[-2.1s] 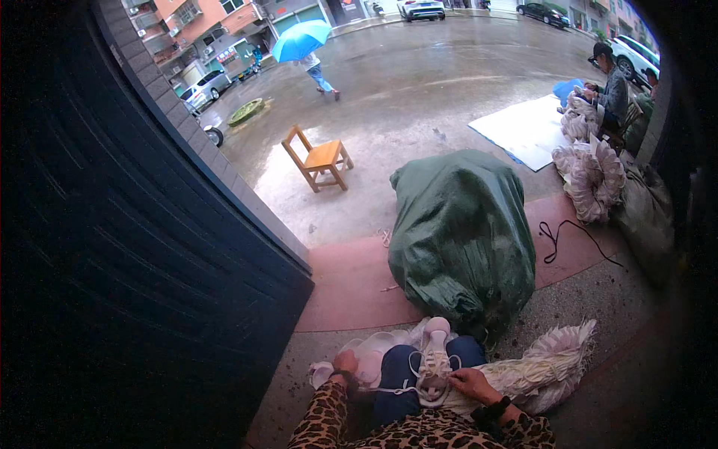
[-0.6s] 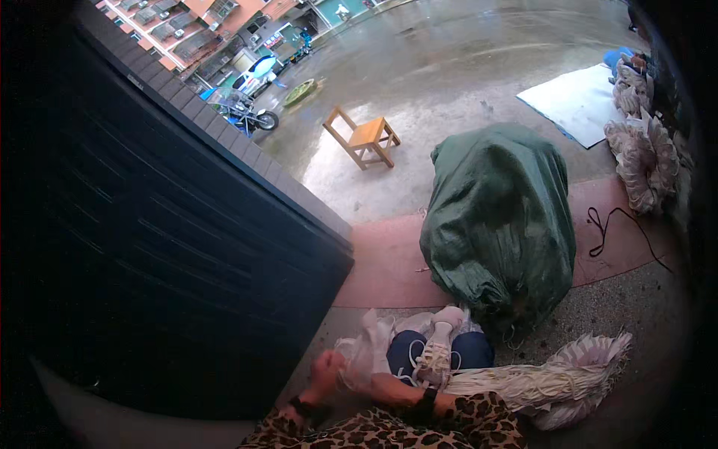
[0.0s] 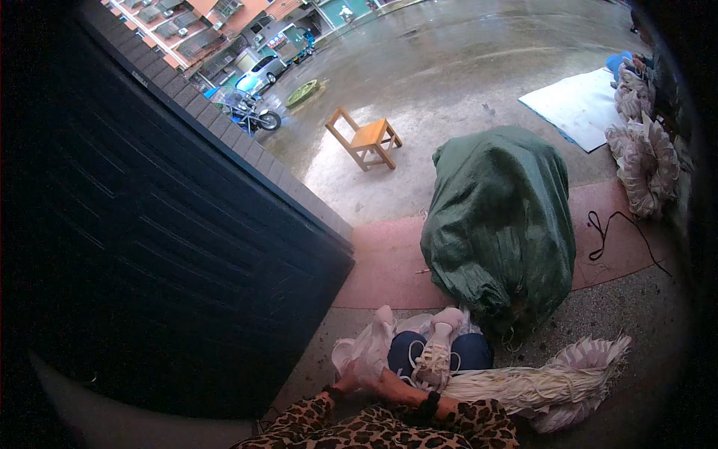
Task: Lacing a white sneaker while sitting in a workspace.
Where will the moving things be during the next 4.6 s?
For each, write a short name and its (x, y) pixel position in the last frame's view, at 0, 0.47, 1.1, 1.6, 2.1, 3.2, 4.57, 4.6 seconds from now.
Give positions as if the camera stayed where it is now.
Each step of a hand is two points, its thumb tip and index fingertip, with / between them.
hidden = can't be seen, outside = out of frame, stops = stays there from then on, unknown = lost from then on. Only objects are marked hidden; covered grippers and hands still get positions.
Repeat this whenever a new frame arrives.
white and pink sneaker upper: (372, 346) (396, 346) (415, 357) (400, 365) (407, 354) (444, 341) (447, 342) (439, 341)
laced white and pink sneaker upper: (435, 352) (435, 352) (435, 352) (436, 370) (435, 367) hidden hidden hidden
left hand: (375, 367)/(375, 367) (367, 375)/(369, 369) (391, 369)/(393, 365) (386, 388)/(389, 374) (390, 373)/(396, 361) (427, 365)/(423, 359) (361, 366)/(356, 359) (355, 366)/(352, 358)
right hand: (365, 381)/(363, 372) (396, 383)/(388, 377) (433, 372)/(422, 370) (421, 386)/(423, 380) (451, 364)/(454, 353) (442, 369)/(455, 365) (421, 370)/(424, 367) (419, 370)/(422, 368)

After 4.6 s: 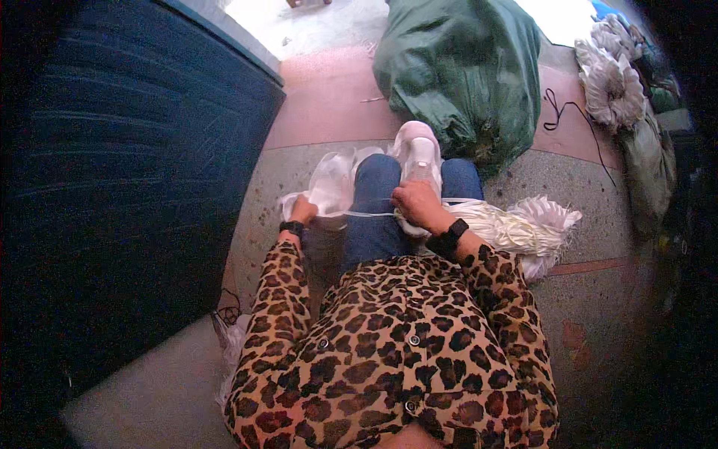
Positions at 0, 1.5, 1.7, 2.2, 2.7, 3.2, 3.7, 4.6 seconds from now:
white and pink sneaker upper: (420, 166) (424, 169) (423, 168) (423, 172) (426, 171) (434, 165) (436, 156) (436, 157)
white and pink sneaker upper: (330, 186) (349, 139) stops
left hand: (315, 206)/(309, 197) (420, 200)/(427, 204) (420, 197)/(428, 200) (407, 192)/(397, 187) (408, 197)/(400, 201) (401, 217)/(409, 205) (408, 212)/(417, 201) (409, 218)/(420, 208)
right hand: (398, 202)/(401, 199) (437, 193)/(443, 188) (437, 193)/(442, 187) (433, 192)/(440, 186) (434, 201)/(439, 193) (435, 212)/(437, 203) (453, 217)/(455, 214) (459, 215)/(455, 207)

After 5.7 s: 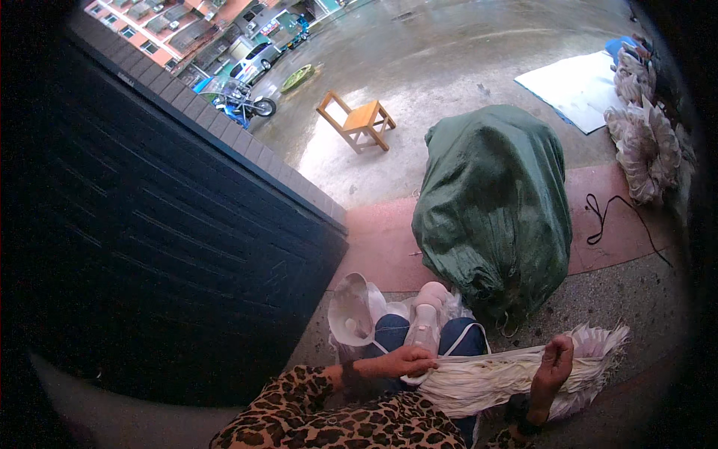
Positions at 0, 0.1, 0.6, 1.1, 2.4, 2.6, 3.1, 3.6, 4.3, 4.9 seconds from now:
white and pink sneaker upper: (425, 326) (428, 321) (425, 313) (408, 342) (408, 342) (408, 342) (408, 342) (408, 342) (408, 342) (428, 326)
flat white shoelace: (494, 355) (482, 353) (448, 344) (419, 334) (401, 344) (396, 369) (385, 344) (292, 314) (362, 326) (433, 333)
left hand: (430, 364)/(432, 370) (425, 363)/(426, 367) (418, 357)/(419, 359) (407, 334)/(405, 331) (230, 267)/(232, 264) (282, 267)/(285, 258) (383, 341)/(395, 340) (239, 298)/(241, 295) (399, 335)/(401, 327) (425, 332)/(417, 325)
right hand: (551, 347)/(550, 345) (535, 347)/(535, 344) (418, 359)/(419, 350) (430, 344)/(432, 344) (606, 348)/(606, 336) (529, 316)/(528, 301) (395, 330)/(396, 319) (472, 334)/(464, 324) (444, 338)/(445, 335) (446, 342)/(446, 337)

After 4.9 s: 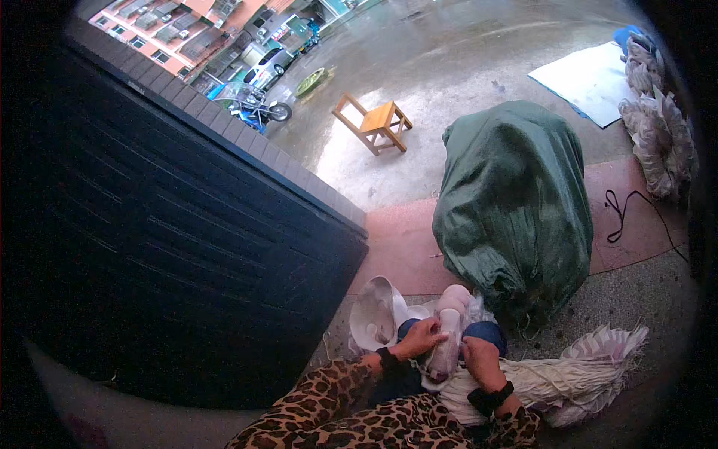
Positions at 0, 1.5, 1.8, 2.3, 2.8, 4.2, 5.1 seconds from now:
flat white shoelace: (453, 339) (453, 336) (452, 336) (451, 335) (451, 333) (449, 323) (466, 329)
left hand: (445, 338)/(437, 330) (446, 335)/(440, 333) (446, 335)/(440, 333) (445, 334)/(440, 335) (445, 336)/(438, 333) (437, 336)/(441, 326) (440, 322)/(435, 319)
right hand: (466, 348)/(466, 344) (460, 344)/(464, 342) (457, 340)/(461, 339) (458, 337)/(463, 338) (458, 338)/(462, 340) (455, 339)/(458, 327) (497, 353)/(497, 347)

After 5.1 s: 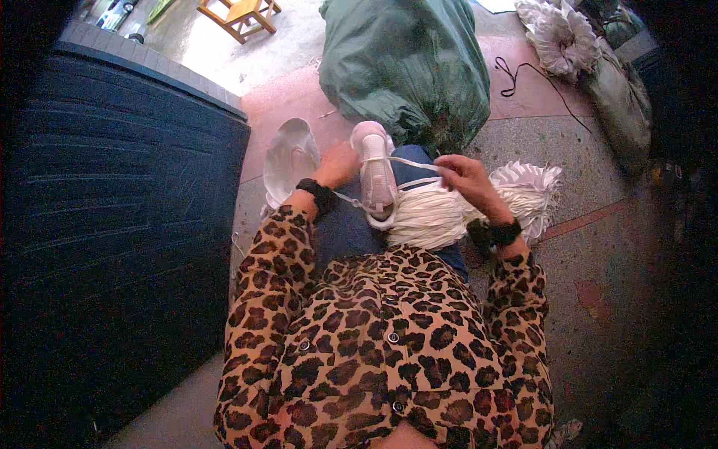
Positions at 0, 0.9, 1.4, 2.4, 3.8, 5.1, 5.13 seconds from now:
flat white shoelace: (395, 161) (381, 165) (387, 159) (387, 165) (388, 165) (397, 162) (397, 162)
left hand: (359, 164)/(352, 164) (107, 208)/(111, 197) (80, 208)/(78, 194) (380, 168)/(383, 173) (386, 175)/(379, 177) (382, 161)/(382, 163) (391, 158)/(390, 158)
right hand: (443, 173)/(439, 168) (616, 172)/(617, 159) (530, 141)/(523, 136) (398, 172)/(398, 170) (396, 179)/(395, 172) (433, 168)/(429, 169) (415, 171)/(412, 174)

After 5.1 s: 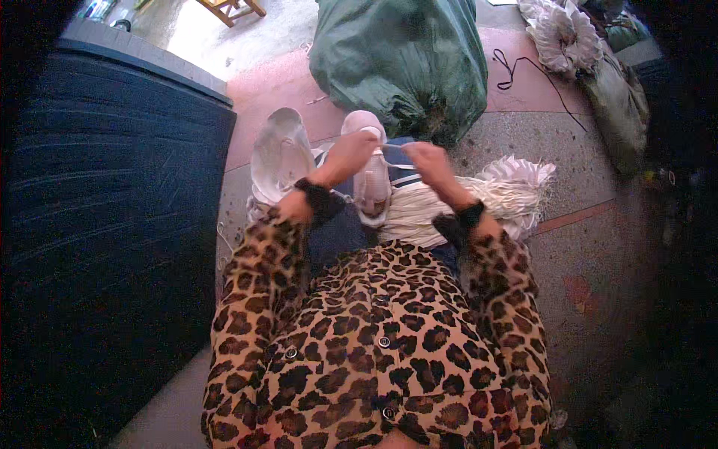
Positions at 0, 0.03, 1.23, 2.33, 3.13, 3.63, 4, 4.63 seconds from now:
flat white shoelace: (388, 149) (388, 149) (352, 148) (365, 153) (362, 158) (369, 160) (372, 169) (364, 153)
left hand: (372, 149)/(372, 150) (381, 145)/(380, 145) (350, 157)/(348, 163) (365, 166)/(359, 163) (358, 167)/(360, 157) (362, 178)/(369, 168) (424, 238)/(432, 234) (370, 166)/(370, 168)
right hand: (426, 156)/(422, 156) (406, 158)/(404, 161) (363, 148)/(368, 150) (369, 160)/(370, 167) (369, 166)/(375, 161) (377, 183)/(379, 178) (430, 172)/(424, 177) (375, 158)/(364, 159)

